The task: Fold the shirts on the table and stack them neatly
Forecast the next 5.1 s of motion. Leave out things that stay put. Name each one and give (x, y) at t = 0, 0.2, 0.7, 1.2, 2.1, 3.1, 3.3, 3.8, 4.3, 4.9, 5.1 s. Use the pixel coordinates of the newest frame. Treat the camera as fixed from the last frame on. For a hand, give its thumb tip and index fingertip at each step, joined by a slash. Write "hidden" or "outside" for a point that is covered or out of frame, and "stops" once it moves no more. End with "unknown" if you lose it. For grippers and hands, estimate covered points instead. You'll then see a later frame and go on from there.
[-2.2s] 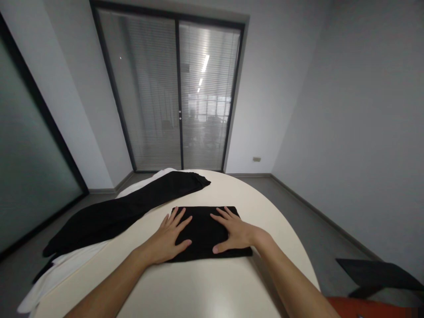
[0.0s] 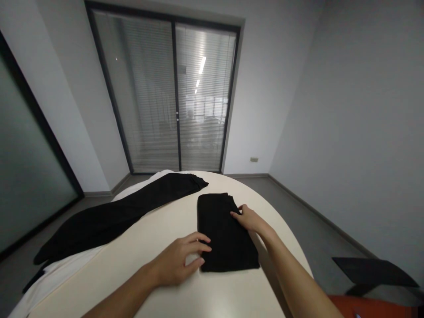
folded plain black shirt: (224, 231) (227, 227) (252, 202) (253, 202) (258, 203) stops
black Nike T-shirt: (121, 213) (121, 213) (121, 213) (121, 213) (126, 213) (152, 229) (154, 233) (171, 229) (204, 247) (205, 251) (206, 251)
left hand: (202, 261)/(213, 252) (196, 246)/(205, 234) (191, 240)/(198, 228) (180, 226)/(185, 215) (158, 211)/(164, 207) (197, 242)/(202, 241) (185, 232)/(187, 216) (182, 229)/(183, 227) (203, 265)/(214, 269) (174, 228)/(172, 215) (173, 230)/(175, 222)
right hand: (231, 211)/(238, 209) (236, 205)/(240, 199) (262, 194)/(265, 191) (264, 191)/(268, 191) (218, 211)/(217, 205) (209, 212)/(208, 209) (200, 220)/(199, 206) (220, 212)/(217, 209) (209, 225)/(209, 215) (244, 195)/(248, 187) (227, 202)/(234, 192)

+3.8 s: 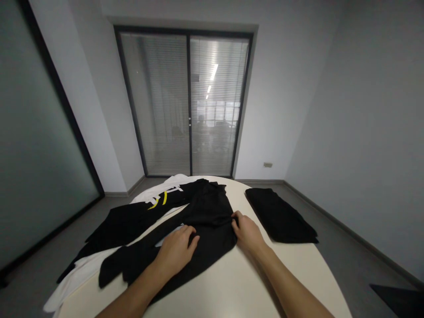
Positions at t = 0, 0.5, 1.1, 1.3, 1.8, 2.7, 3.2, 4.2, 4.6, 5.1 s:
black Nike T-shirt: (187, 236) (220, 258) (221, 262) (222, 262) (222, 265) (211, 255) (208, 250) (205, 247) (206, 248) (208, 250)
left hand: (197, 236)/(198, 235) (221, 278)/(232, 284) (189, 235)/(187, 221) (188, 237)/(190, 229) (195, 250)/(197, 258) (178, 216)/(177, 203) (177, 204)/(177, 193) (191, 232)/(185, 218) (192, 231)/(191, 220) (192, 232)/(189, 218)
right hand: (235, 221)/(232, 217) (224, 234)/(224, 223) (261, 204)/(265, 197) (243, 211)/(250, 201) (252, 216)/(247, 208) (257, 202)/(260, 199) (251, 190)/(252, 190) (256, 229)/(242, 220) (224, 246)/(218, 237) (228, 262)/(250, 292)

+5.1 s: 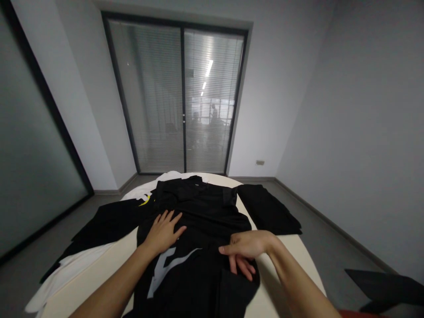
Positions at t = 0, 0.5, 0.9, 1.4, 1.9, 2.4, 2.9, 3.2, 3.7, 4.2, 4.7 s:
black Nike T-shirt: (199, 243) (202, 246) (202, 245) (204, 244) (201, 245) (203, 235) (203, 236) (210, 240) (203, 244) (203, 244) (199, 244)
left hand: (183, 226)/(181, 213) (191, 240)/(190, 219) (203, 257)/(214, 245) outside outside (210, 292)/(224, 263) (219, 309)/(230, 263) (208, 266)/(210, 241) (163, 223)/(169, 213) (167, 219)/(168, 215) (169, 219)/(178, 209)
right hand: (217, 252)/(237, 279) (228, 246)/(237, 245) (224, 235)/(222, 220) (226, 239)/(221, 221) (234, 235)/(238, 236) unknown

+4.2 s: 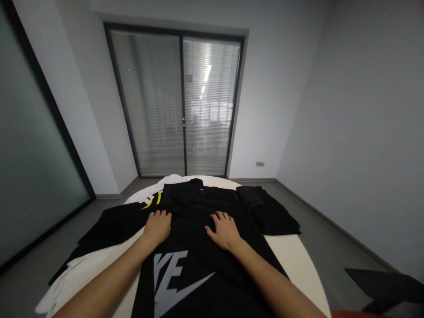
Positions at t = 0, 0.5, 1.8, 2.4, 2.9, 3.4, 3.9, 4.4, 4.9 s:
left hand: (169, 222)/(171, 217) (171, 222)/(180, 212) (168, 195)/(168, 184) (169, 197)/(170, 185) (168, 198)/(167, 188) (193, 216)/(194, 205) (188, 214)/(187, 207) stops
right hand: (206, 224)/(211, 217) (202, 224)/(204, 215) (200, 215)/(200, 207) outside unknown

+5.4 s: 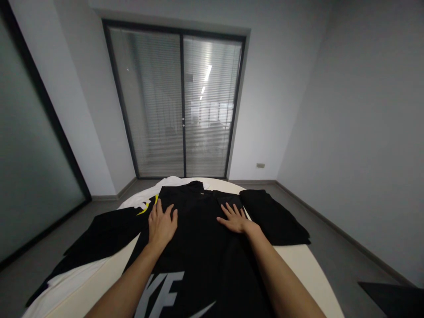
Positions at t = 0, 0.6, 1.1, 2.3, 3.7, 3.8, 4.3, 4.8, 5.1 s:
black Nike T-shirt: (200, 252) (200, 252) (199, 254) (197, 257) (207, 255) (208, 258) (211, 268) stops
left hand: (174, 211)/(172, 205) (182, 218)/(183, 208) (188, 226)/(190, 216) (187, 226)/(189, 217) (208, 224)/(205, 220) (213, 229)/(206, 221) (212, 235)/(208, 220) (212, 236)/(211, 219) (208, 234)/(210, 217)
right hand: (217, 218)/(222, 206) (227, 214)/(227, 206) (241, 211)/(239, 206) (228, 204)/(221, 197) (214, 209)/(217, 202) (217, 210)/(220, 204) (243, 235)/(246, 230) (233, 234)/(233, 226) (225, 242)/(225, 233)

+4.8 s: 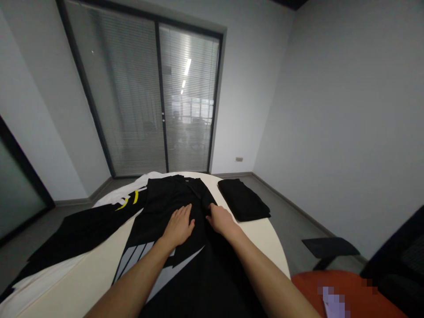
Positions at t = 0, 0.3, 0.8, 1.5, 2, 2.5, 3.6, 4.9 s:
black Nike T-shirt: (192, 246) (191, 246) (188, 248) (188, 242) (188, 238) (186, 235) (173, 236) (175, 235)
left hand: (192, 220)/(192, 206) (188, 219)/(191, 204) (189, 223)/(192, 212) (200, 200)/(201, 197) (200, 196)/(199, 192) (196, 201)/(195, 190) (193, 279)/(199, 270) outside
right hand: (210, 216)/(211, 209) (204, 223)/(204, 216) (204, 231)/(205, 230) (202, 229)/(206, 233) (199, 233)/(197, 223) (193, 257)/(201, 255) (201, 221)/(198, 218) (198, 219)/(196, 214)

